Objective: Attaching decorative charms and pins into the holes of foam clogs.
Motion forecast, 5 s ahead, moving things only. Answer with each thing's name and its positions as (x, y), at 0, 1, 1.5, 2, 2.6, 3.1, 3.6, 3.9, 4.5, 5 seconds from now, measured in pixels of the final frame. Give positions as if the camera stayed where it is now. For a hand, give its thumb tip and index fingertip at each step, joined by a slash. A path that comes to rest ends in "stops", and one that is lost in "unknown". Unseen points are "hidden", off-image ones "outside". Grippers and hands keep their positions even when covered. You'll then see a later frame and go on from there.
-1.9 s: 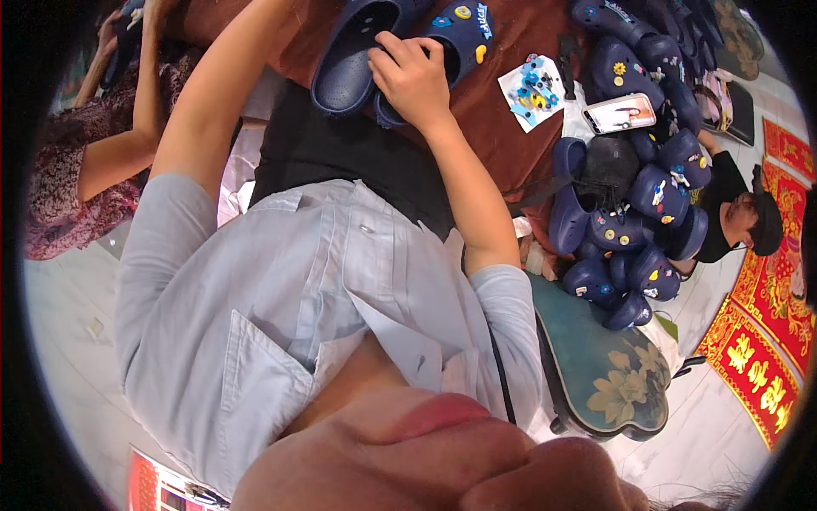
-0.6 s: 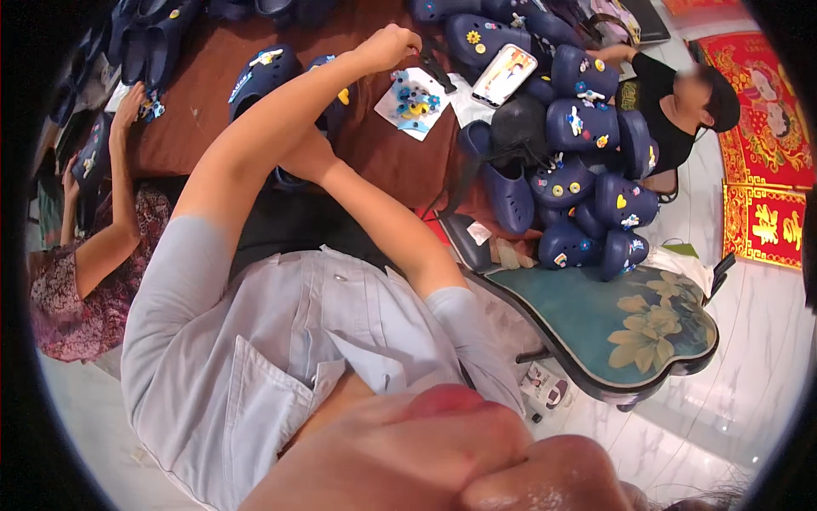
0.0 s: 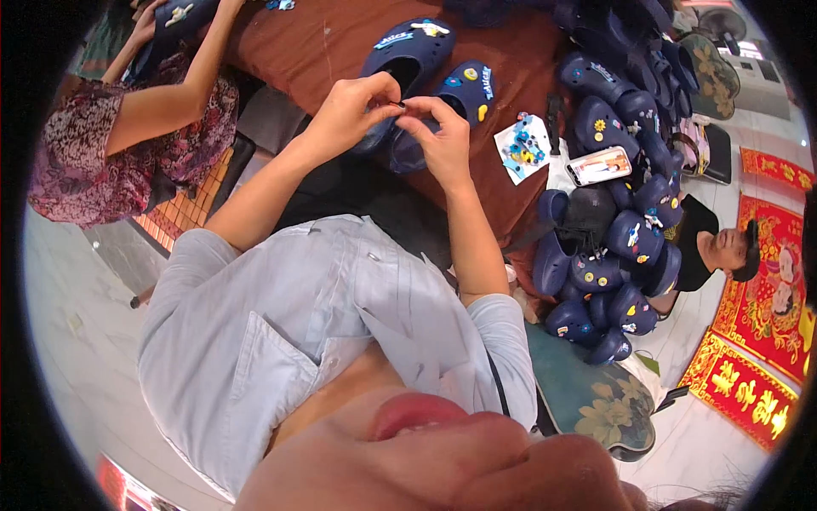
small red and white charm: (401, 105) (439, 53) stops
left hand: (401, 110)/(396, 99) (387, 70)/(406, 49) (389, 73)/(409, 52) (381, 69)/(401, 49) (377, 74)/(397, 48) (367, 116)/(385, 96) (414, 118)/(438, 92) (418, 120)/(432, 91) (405, 115)/(410, 99) (430, 81)/(418, 72)
right hand: (400, 123)/(410, 103) (441, 58)/(451, 57) (453, 70)/(443, 61) (474, 58)/(481, 43) (651, 301)/(666, 383) (569, 207)/(603, 221) (570, 216)/(598, 225) (534, 192)/(549, 183) (501, 179)/(511, 171) (514, 179)/(519, 174)

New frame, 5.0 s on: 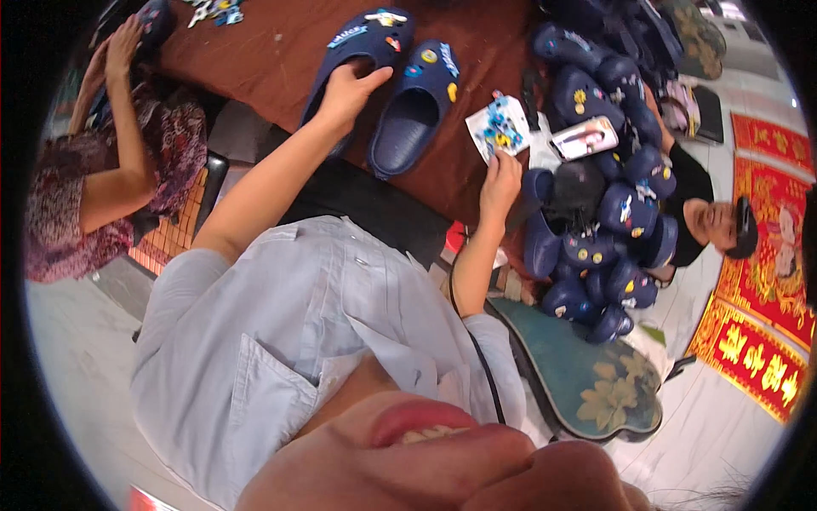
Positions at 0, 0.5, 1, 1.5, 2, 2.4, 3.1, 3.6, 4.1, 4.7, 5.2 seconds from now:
navy foam clog with white and blue charms: (356, 64) (357, 62) (339, 64) (344, 69) (343, 52) (357, 56) (347, 63) (351, 71) (349, 77) (355, 81) (514, 53)
navy foam clog with yellow heart charm: (415, 107) (415, 107) (415, 107) (415, 107) (415, 107) (415, 107) (415, 107) (415, 107) (418, 92) (422, 87) (553, 88)
blue lettered charm: (492, 144) (441, 62) (370, 50) (372, 60) (364, 44) (389, 47) (396, 53) stops
left hand: (390, 71)/(378, 62) (370, 66)/(374, 60) (372, 89)/(346, 100) (372, 105)/(351, 111) (364, 84)/(348, 87) (375, 78)/(357, 84) (375, 84)/(364, 70) (310, 87)/(318, 58) (291, 73)/(296, 49) (294, 75)/(301, 54) (352, 53)/(364, 31)
right hand: (494, 159)/(499, 153) (452, 75)/(451, 68) (383, 58)/(390, 56) (380, 69)/(393, 70) (374, 69)/(376, 48) (381, 87)/(389, 56) (389, 147)/(391, 105) (353, 116)/(353, 78) (348, 90)/(373, 84) (375, 82)/(387, 83) (556, 70)/(558, 76)

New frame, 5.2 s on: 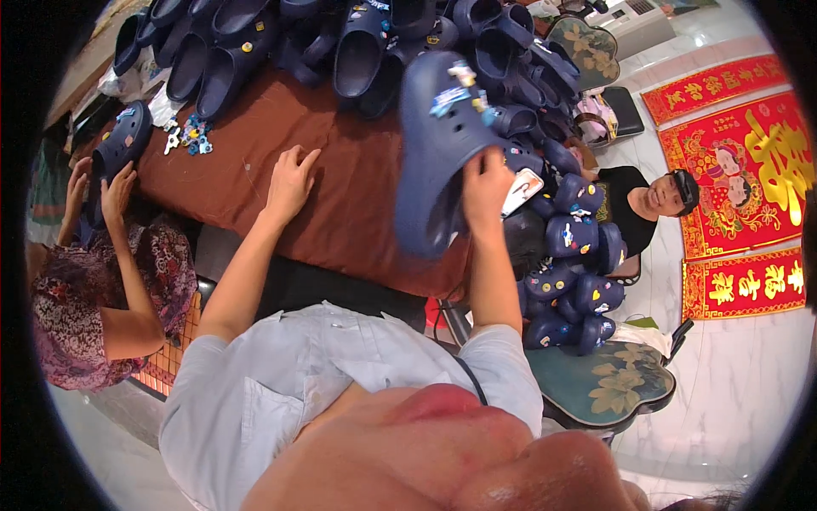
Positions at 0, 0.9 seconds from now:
navy foam clog with white and blue charms: (440, 149) (544, 100)
navy foam clog with yellow heart charm: (477, 166) (575, 92)
right hand: (476, 152)/(479, 156) (553, 104)/(561, 107)

